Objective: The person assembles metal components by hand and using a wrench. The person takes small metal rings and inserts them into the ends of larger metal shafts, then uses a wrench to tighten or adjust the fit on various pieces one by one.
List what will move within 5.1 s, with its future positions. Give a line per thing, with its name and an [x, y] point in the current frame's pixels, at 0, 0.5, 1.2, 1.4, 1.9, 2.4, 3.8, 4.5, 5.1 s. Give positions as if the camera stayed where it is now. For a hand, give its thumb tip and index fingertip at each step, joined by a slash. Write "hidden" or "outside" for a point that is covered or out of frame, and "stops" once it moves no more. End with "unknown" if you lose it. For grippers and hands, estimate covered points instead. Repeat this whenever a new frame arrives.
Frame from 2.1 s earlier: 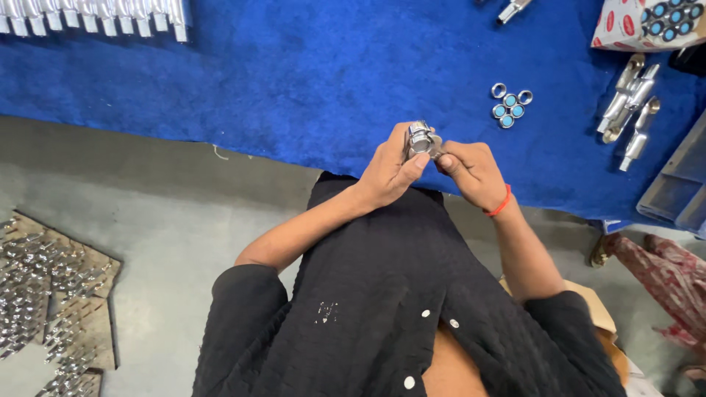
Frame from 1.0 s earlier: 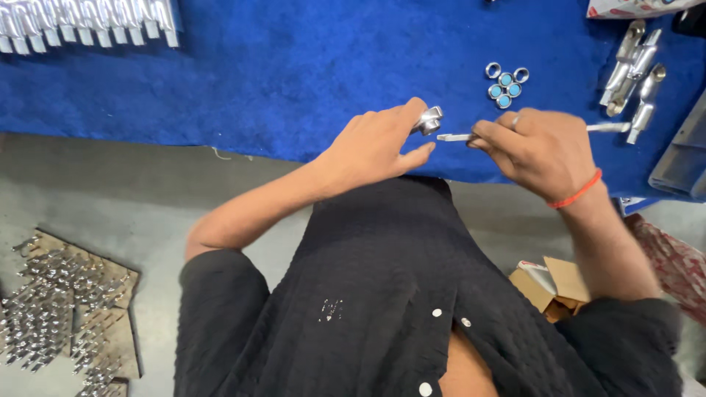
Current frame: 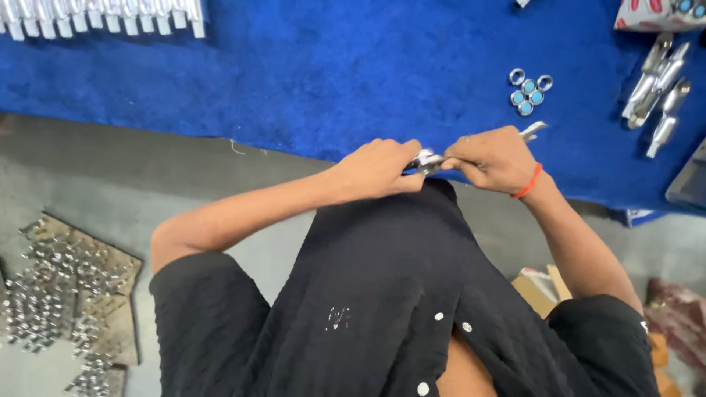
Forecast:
double open-ended wrench: [481, 151] [483, 154] [433, 80] [433, 80] [433, 80] [433, 80] [433, 80] [433, 80] [526, 98]
chrome faucet spout: [413, 162] [420, 202] [392, 160] [396, 160] [390, 167] [394, 166] [412, 149] [394, 116] [390, 128]
chrome aerator ring: hidden hidden [411, 132] [414, 132] [410, 137] [414, 141] hidden [410, 101] [409, 104]
left hand: [421, 180]/[411, 163] [416, 217]/[405, 200] [402, 163]/[404, 126] [407, 167]/[413, 120] [403, 173]/[417, 134] [408, 172]/[416, 125] [423, 156]/[417, 99] [391, 151]/[387, 88] [397, 132]/[407, 116]
right hand: [448, 166]/[448, 163] [448, 197]/[452, 185] [404, 140]/[413, 120] [410, 142]/[419, 125] [417, 156]/[412, 135] [419, 151]/[416, 134] [417, 102]/[424, 119] [422, 85]/[418, 104] [520, 123]/[515, 126]

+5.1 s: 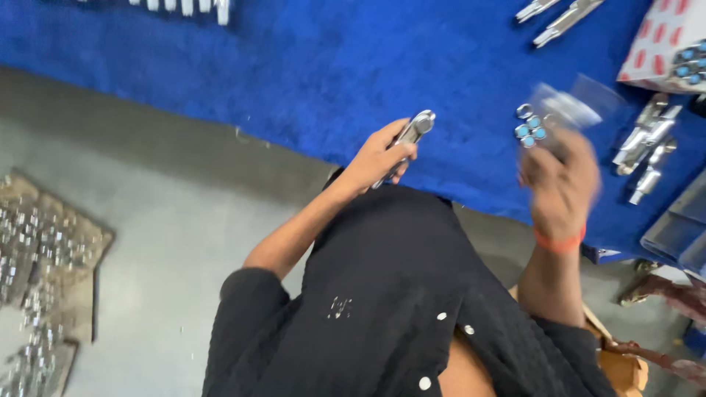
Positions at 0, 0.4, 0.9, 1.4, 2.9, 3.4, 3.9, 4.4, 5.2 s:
double open-ended wrench: [552, 138] [555, 230] [450, 164] [489, 176] [535, 147] [540, 136] [458, 154] [447, 172] [462, 176]
chrome faucet spout: [404, 143] [407, 141] [406, 152] [424, 151] [422, 130] [428, 145] [419, 137] [391, 128] [401, 158]
chrome aerator ring: [425, 122] [425, 122] [422, 127] [441, 148] [435, 129] hidden hidden hidden hidden
small clear plastic bag: [576, 105] [603, 246] hidden hidden hidden hidden hidden hidden hidden
left hand: [411, 148]/[421, 134] [413, 153]/[425, 134] [416, 156]/[425, 139] [423, 168]/[443, 135] [438, 159]/[422, 131] [437, 167]/[420, 145] [431, 152]/[420, 141] [410, 131]/[399, 135] [415, 169]/[409, 153]
right hand: [531, 157]/[525, 159] [477, 170]/[472, 175] [460, 167]/[462, 177] [483, 176]/[485, 172] [486, 150]/[491, 141] [478, 154]/[489, 143] [450, 134]/[445, 134] [446, 138]/[436, 151] [438, 165]/[437, 157]

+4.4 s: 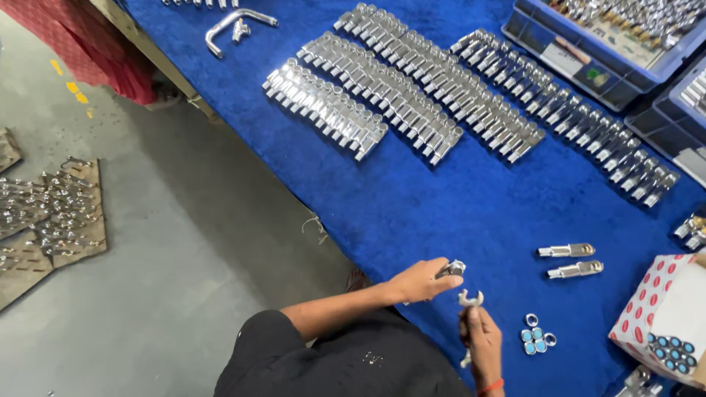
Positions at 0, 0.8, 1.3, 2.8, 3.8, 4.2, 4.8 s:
double open-ended wrench: [470, 329] [481, 337] [473, 331] [473, 314] [508, 315] [524, 304] [522, 301]
chrome faucet spout: [443, 272] [436, 300] [425, 294] [427, 282] [451, 276] [452, 284] [454, 291]
chrome aerator ring: hidden hidden hidden hidden [461, 280] [460, 288] [465, 298]
left hand: [458, 281]/[445, 281] [443, 314]/[443, 301] [436, 307]/[432, 298] [442, 291]/[436, 288] [459, 293]/[460, 276] [454, 297]/[448, 282] [456, 306]/[449, 287]
right hand: [474, 309]/[461, 316] [460, 325]/[461, 319] [453, 317]/[454, 311] [454, 300]/[457, 296] [479, 306]/[483, 303] stops

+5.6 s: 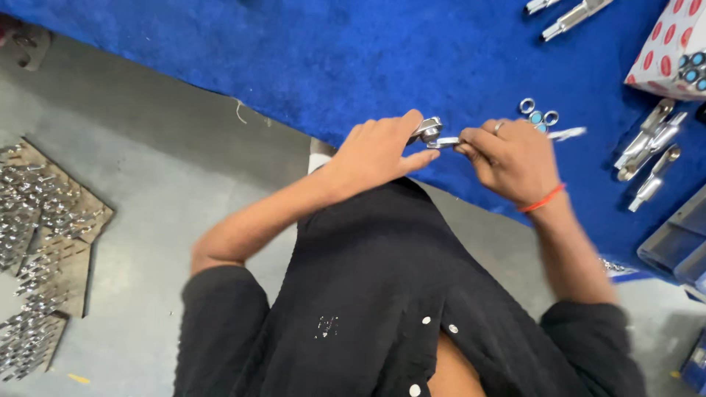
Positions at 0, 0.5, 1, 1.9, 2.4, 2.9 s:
double open-ended wrench: [505, 138] [520, 113] [477, 129] [528, 132] [440, 154] [445, 141]
chrome faucet spout: [420, 132] [428, 140] [432, 126] [434, 143] [416, 133] [321, 56]
chrome aerator ring: [430, 135] [436, 129] [443, 124] [443, 147] [428, 130] hidden
left hand: [433, 156]/[414, 131] [423, 158]/[414, 139] [442, 145]/[436, 124] [440, 163]/[419, 141] [429, 147]/[416, 135] [329, 63]/[313, 26]
right hand: [459, 146]/[465, 141] [454, 145]/[475, 139] [455, 128]/[457, 130] [468, 146]/[480, 143] [434, 144]/[431, 153] [417, 134]/[424, 121]

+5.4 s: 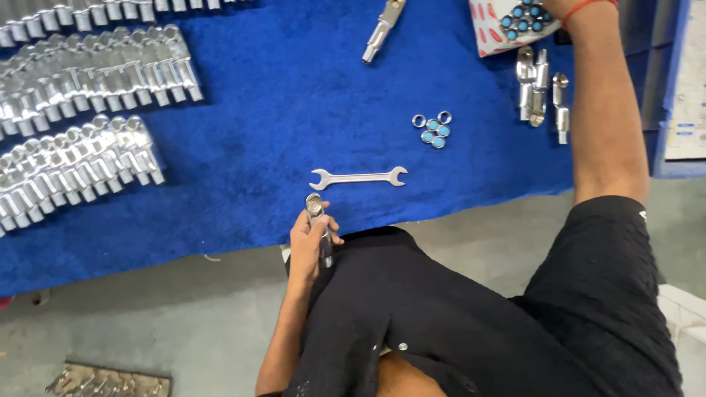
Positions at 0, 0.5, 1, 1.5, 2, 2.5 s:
chrome faucet spout: [321, 229] [274, 218] [273, 239] [263, 258] [263, 263] [311, 266]
chrome aerator ring with blue center: hidden [357, 182] [343, 198] [328, 202] [328, 204] [335, 210]
left hand: [325, 218]/[327, 205] [354, 199]/[346, 190] [320, 203]/[335, 196] [320, 219]/[327, 193] [320, 226]/[314, 199] [326, 226]/[331, 204]

